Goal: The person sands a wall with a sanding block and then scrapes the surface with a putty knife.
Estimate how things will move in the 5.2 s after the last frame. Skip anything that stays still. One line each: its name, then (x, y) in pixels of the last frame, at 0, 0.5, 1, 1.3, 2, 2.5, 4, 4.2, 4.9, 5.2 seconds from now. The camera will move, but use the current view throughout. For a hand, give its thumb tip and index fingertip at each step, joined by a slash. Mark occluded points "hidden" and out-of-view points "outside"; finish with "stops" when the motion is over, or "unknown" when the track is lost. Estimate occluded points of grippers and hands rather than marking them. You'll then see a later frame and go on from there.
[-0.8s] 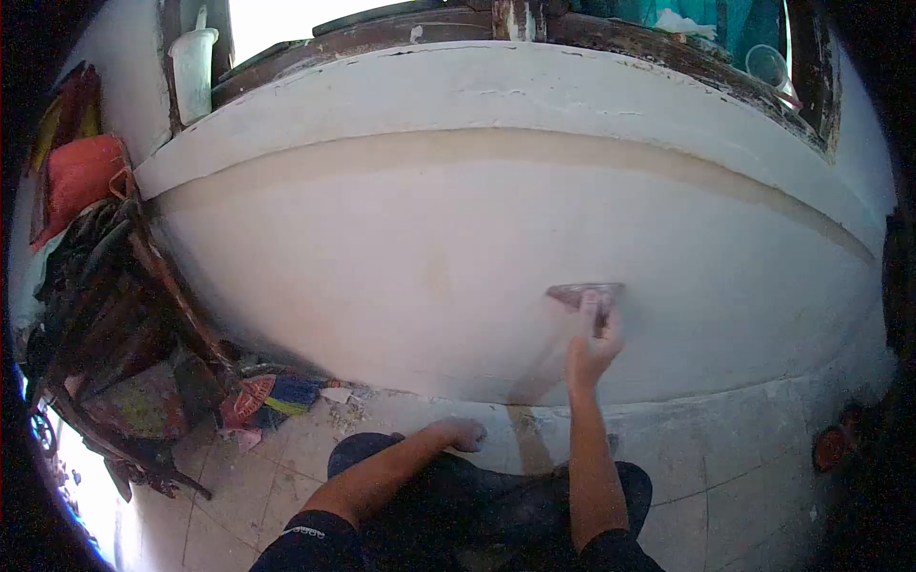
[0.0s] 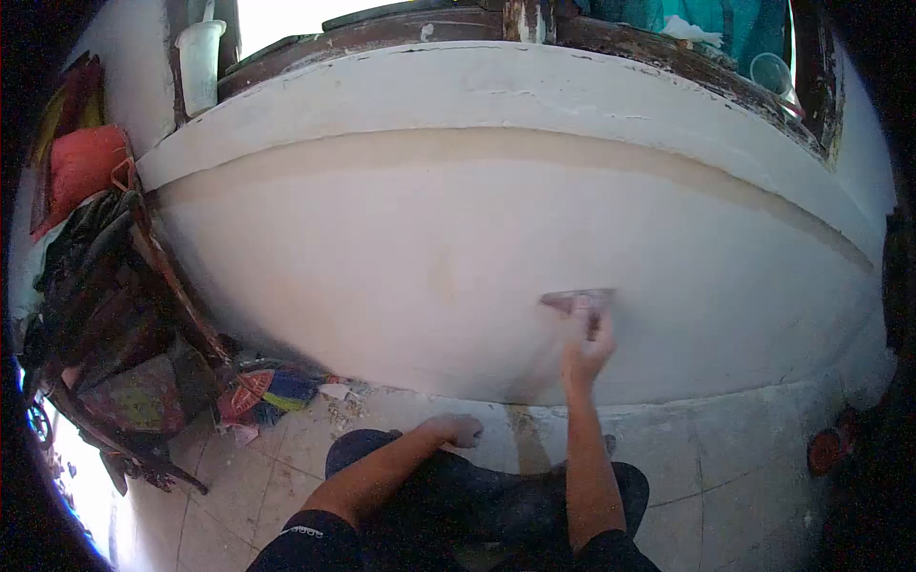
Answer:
folded reddish-brown sandpaper: (578, 300) (561, 304) (598, 296) (561, 301) (551, 305) (579, 296) (558, 300) (602, 291) (574, 292) (531, 308)
right hand: (582, 300)/(578, 304) (567, 301)/(563, 308) (598, 291)/(587, 294) (567, 303)/(563, 306) (569, 307)/(565, 309) (579, 296)/(573, 300) (574, 299)/(569, 302) (597, 288)/(589, 293) (568, 298)/(565, 298) (541, 310)/(544, 311)

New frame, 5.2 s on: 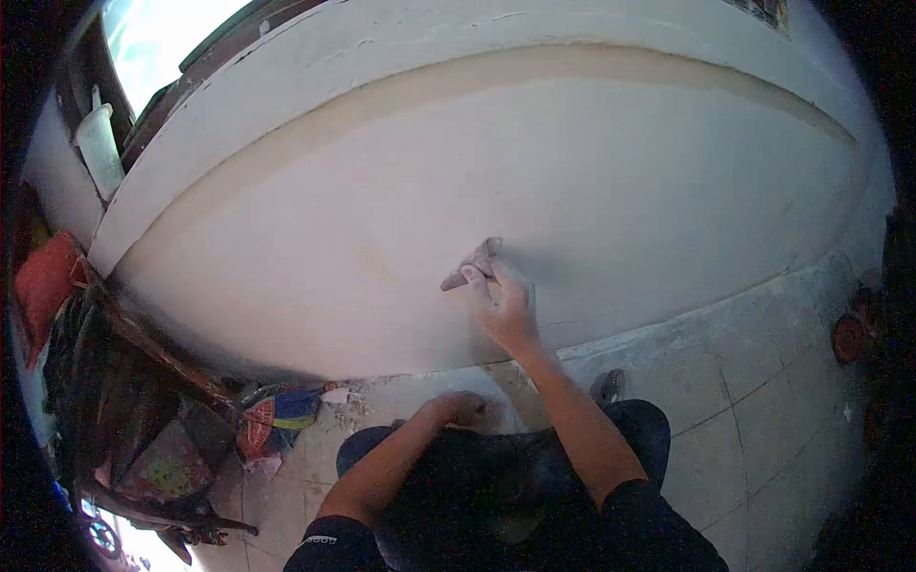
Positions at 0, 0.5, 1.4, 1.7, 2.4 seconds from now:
folded reddish-brown sandpaper: (474, 265) (507, 236) (551, 224) (530, 225) (469, 256)
right hand: (484, 264)/(491, 263) (500, 245)/(505, 244) (540, 224)/(537, 227) (525, 230)/(526, 229) (472, 257)/(478, 250)

